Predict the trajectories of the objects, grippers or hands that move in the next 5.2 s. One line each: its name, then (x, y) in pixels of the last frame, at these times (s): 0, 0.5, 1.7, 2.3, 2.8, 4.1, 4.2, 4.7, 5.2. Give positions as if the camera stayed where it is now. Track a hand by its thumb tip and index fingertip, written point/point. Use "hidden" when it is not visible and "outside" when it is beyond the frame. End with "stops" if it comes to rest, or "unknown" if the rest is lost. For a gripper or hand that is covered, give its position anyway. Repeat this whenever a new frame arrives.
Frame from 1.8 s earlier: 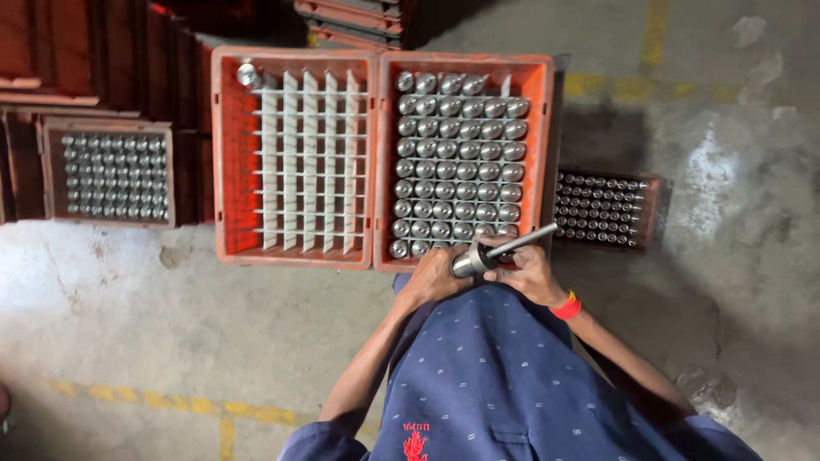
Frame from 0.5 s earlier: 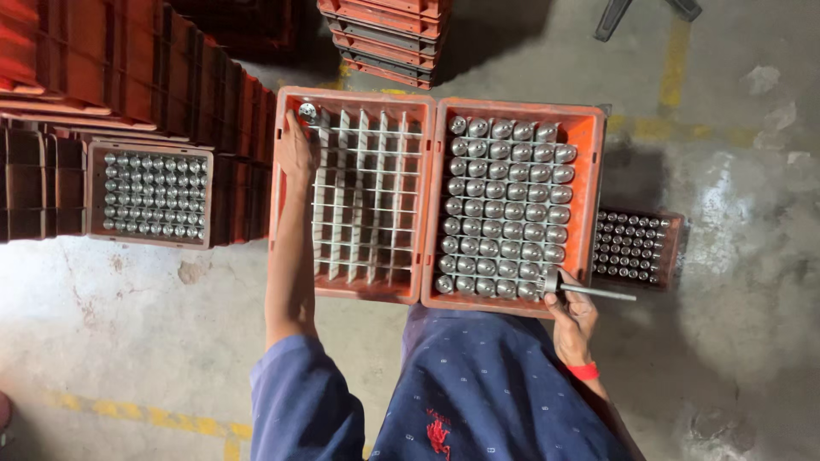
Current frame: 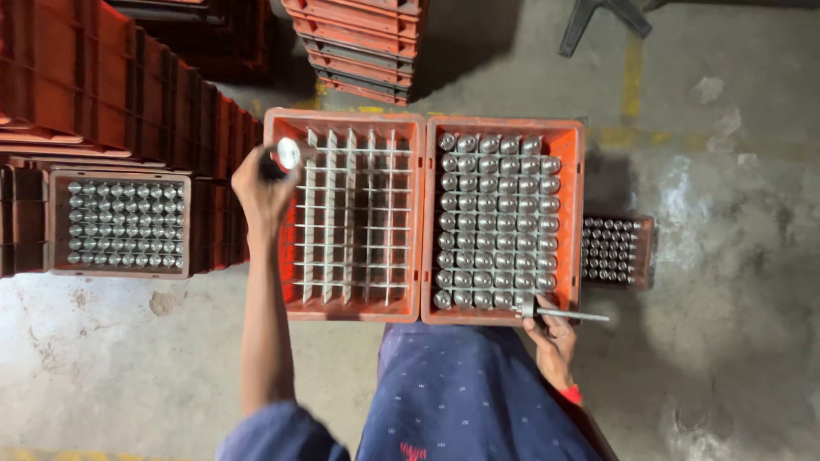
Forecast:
metal gauge tool with long handle: (553, 311) (509, 274) (637, 306) (598, 293) (520, 341) (641, 270) (638, 273) (637, 283) (634, 290)
orange crate full of metal cylinders: (502, 220) (502, 220) (502, 220) (502, 220) (502, 220) (561, 280) (562, 282) (561, 285) (554, 283)
shiny metal cylinder: (283, 158) (456, 293) (542, 144) (553, 144) (553, 144) hidden hidden hidden hidden
left hand: (299, 157)/(280, 141) (455, 303)/(451, 284) (532, 131)/(543, 109) (484, 220)/(478, 206) (468, 323)/(460, 293) (490, 251)/(448, 253) (503, 249)/(458, 244) (492, 256)/(475, 256) (477, 250)/(455, 261)
right hand: (525, 316)/(535, 291) (488, 302)/(489, 267) (607, 301)/(623, 278) (577, 293)/(580, 288) (512, 317)/(500, 345) (617, 282)/(621, 283) (616, 288)/(627, 291) (613, 295)/(625, 300) (613, 307)/(613, 311)

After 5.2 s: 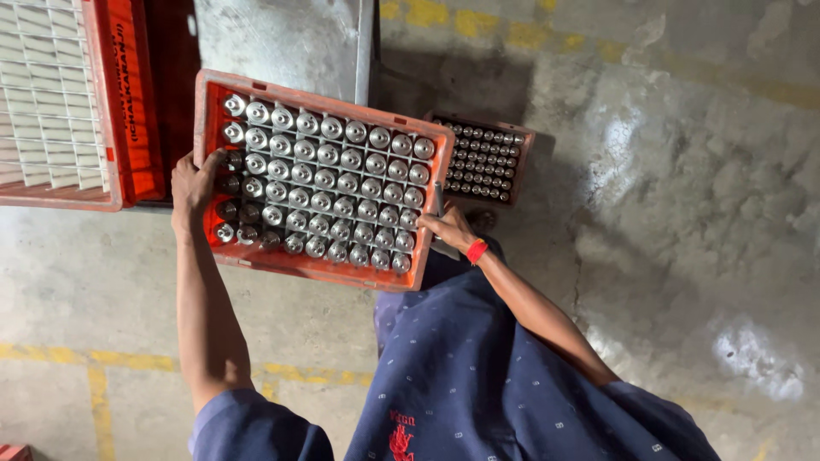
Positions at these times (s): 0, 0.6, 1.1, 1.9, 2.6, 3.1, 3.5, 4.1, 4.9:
metal gauge tool with long handle: (438, 201) hidden hidden (537, 168) (489, 240) (488, 267) (409, 258) (137, 109) (361, 146)
orange crate full of metal cylinders: (323, 182) (401, 236) (491, 189) (486, 160) stops
orange crate with white grid divider: (49, 100) (49, 100) (49, 100) (49, 100) (49, 100) (49, 100) (49, 100) (49, 100) (298, 83)
left hand: (227, 135)/(216, 149) (309, 241)/(305, 242) (444, 165)/(432, 160) (451, 147)/(432, 138) (397, 225)/(399, 223) (333, 308)/(340, 302) (293, 253)/(313, 225) (20, 204)/(20, 201) (191, 150)/(170, 124)
right hand: (410, 217)/(416, 222) (486, 240)/(485, 232) (526, 195)/(534, 195) (527, 150)/(543, 158) (466, 232)/(472, 240) (466, 257)/(466, 264) (373, 257)/(373, 264) (63, 87)/(115, 78) (329, 142)/(348, 150)

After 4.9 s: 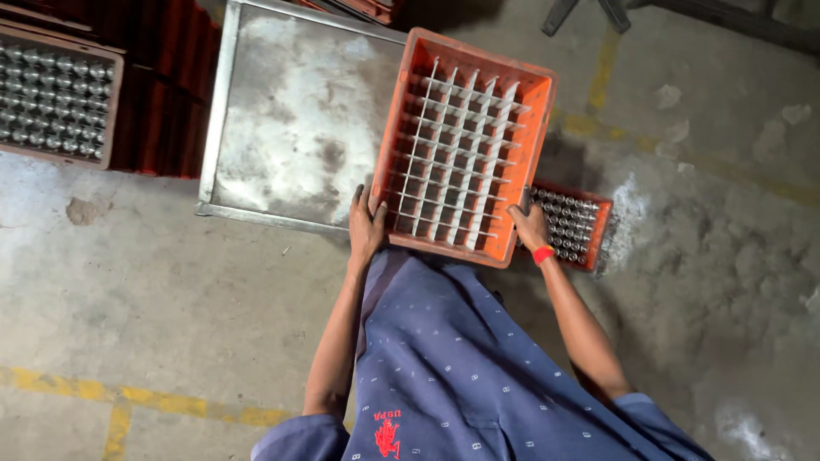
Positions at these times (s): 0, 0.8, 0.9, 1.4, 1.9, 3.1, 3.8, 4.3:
metal gauge tool with long handle: (525, 201) (542, 210) (545, 207) (549, 223) (324, 253) (117, 176) (103, 182) (115, 218)
left hand: (388, 192)/(370, 170) (368, 203)/(339, 184) (363, 209)/(335, 190) (290, 251)/(272, 241) (187, 284)/(215, 256) (34, 220)/(56, 221) (9, 202)/(19, 208) outside
right hand: (501, 196)/(506, 204) (527, 179)/(525, 203) (528, 180)/(527, 202) (554, 190)/(529, 197) (294, 263)/(296, 263) (87, 181)/(116, 185) (67, 156)/(80, 188) (80, 202)/(101, 224)

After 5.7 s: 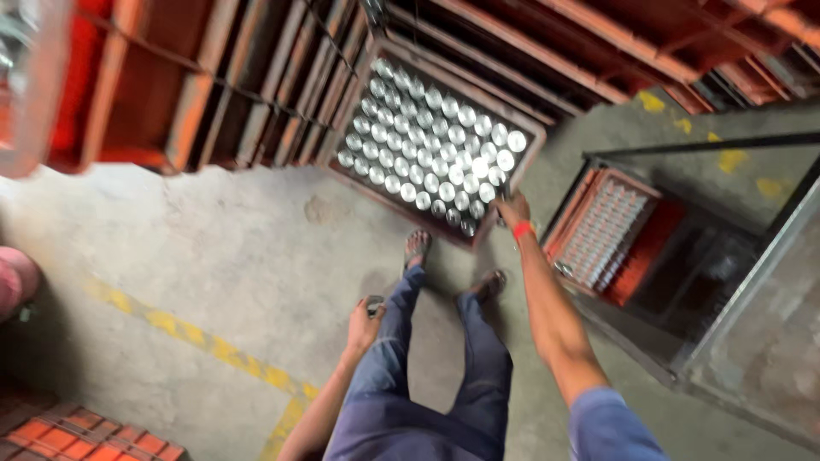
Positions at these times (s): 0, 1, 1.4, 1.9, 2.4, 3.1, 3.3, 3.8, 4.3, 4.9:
metal gauge tool with long handle: (504, 199) (542, 363) (637, 407) outside (741, 447) outside outside outside outside outside
brownish crate full of metal cylinders: (436, 141) (484, 297) (531, 370) (790, 380) outside outside stops
left hand: (392, 293)/(388, 284) (444, 227)/(440, 217) (435, 286)/(428, 284) (808, 252)/(730, 219) outside outside outside (596, 434)/(569, 425) (647, 453)/(628, 439) (685, 446)/(661, 432)
right hand: (477, 180)/(492, 166) (520, 341)/(533, 335) (615, 433)/(631, 396) (758, 451)/(747, 436) (738, 409)/(726, 407) (800, 448)/(766, 453) outside outside outside outside

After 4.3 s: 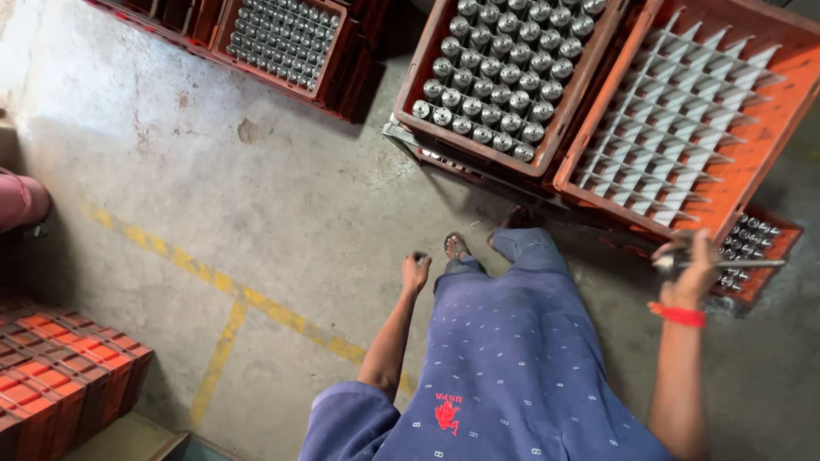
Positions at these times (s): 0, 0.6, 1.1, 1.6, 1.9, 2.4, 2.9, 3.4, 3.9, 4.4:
metal gauge tool with long handle: (707, 264) (796, 162) (771, 155) (754, 152) (751, 147) (750, 142) (810, 190) (693, 219) (647, 206) (628, 208)
orange crate with white grid divider: (692, 118) (692, 118) (694, 111) (679, 104) (674, 103) (678, 101) (687, 107) stops
shiny metal cylinder: (523, 151) (523, 151) (523, 151) (523, 151) (523, 151) (523, 151) (523, 151) (523, 151) (521, 164) (543, 137)
left hand: (436, 244)/(428, 240) (411, 190)/(401, 187) (396, 85)/(377, 89) (395, 76)/(384, 81) (395, 77)/(381, 84) (497, 125)/(458, 97) (488, 171)/(481, 146) (489, 157)/(511, 142) (516, 169)/(522, 174) (527, 183)/(533, 156)
right hand: (714, 223)/(679, 229) (775, 135)/(798, 132) (717, 156)/(720, 149) (704, 157)/(710, 162) (698, 153)/(702, 160) (699, 146)/(707, 143) outside/(782, 147) (683, 203)/(653, 195) (604, 208)/(620, 178) (588, 218)/(603, 188)

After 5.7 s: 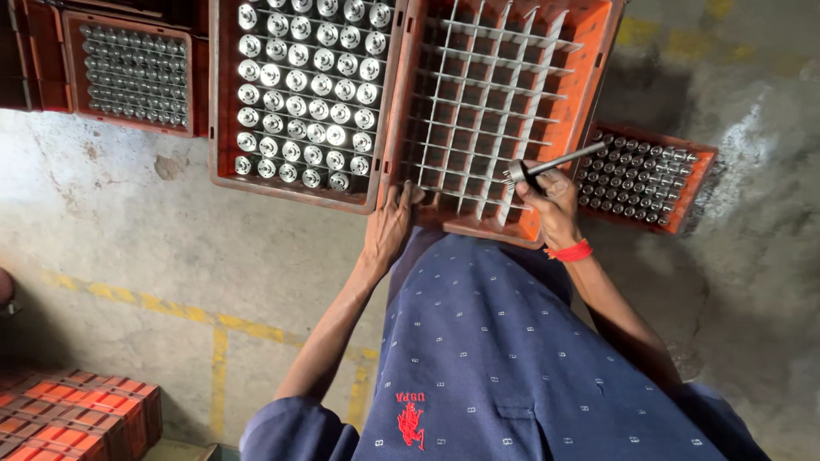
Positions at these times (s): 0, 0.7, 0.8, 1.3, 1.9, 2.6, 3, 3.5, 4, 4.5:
metal gauge tool with long handle: (548, 164) (498, 178) (495, 177) (503, 180) (513, 187) (523, 191) (516, 194) (517, 185) (536, 194) (540, 188)
shiny metal cylinder: (360, 165) (360, 165) (360, 162) (426, 193) (448, 218) (429, 199) (429, 199) (429, 199) (429, 199) hidden
shiny metal cylinder: (363, 142) (363, 142) (363, 142) (363, 142) (363, 142) (363, 142) (342, 144) (457, 209) (473, 224) (454, 205)
left hand: (408, 212)/(409, 184) (363, 177)/(365, 149) (366, 178)/(359, 157) (447, 206)/(436, 190) (461, 231)/(449, 200) (361, 166)/(364, 143) (358, 161)/(338, 132) (468, 215)/(459, 203) (485, 235)/(472, 208) (427, 203)/(443, 182)
right hand: (516, 188)/(521, 166) (469, 197)/(476, 175) (466, 198)/(474, 175) (471, 208)/(480, 176) (492, 209)/(495, 184) (492, 204)/(501, 183) (486, 210)/(493, 189) (487, 213)/(492, 183) (515, 218)/(515, 194) (513, 203)/(519, 178)

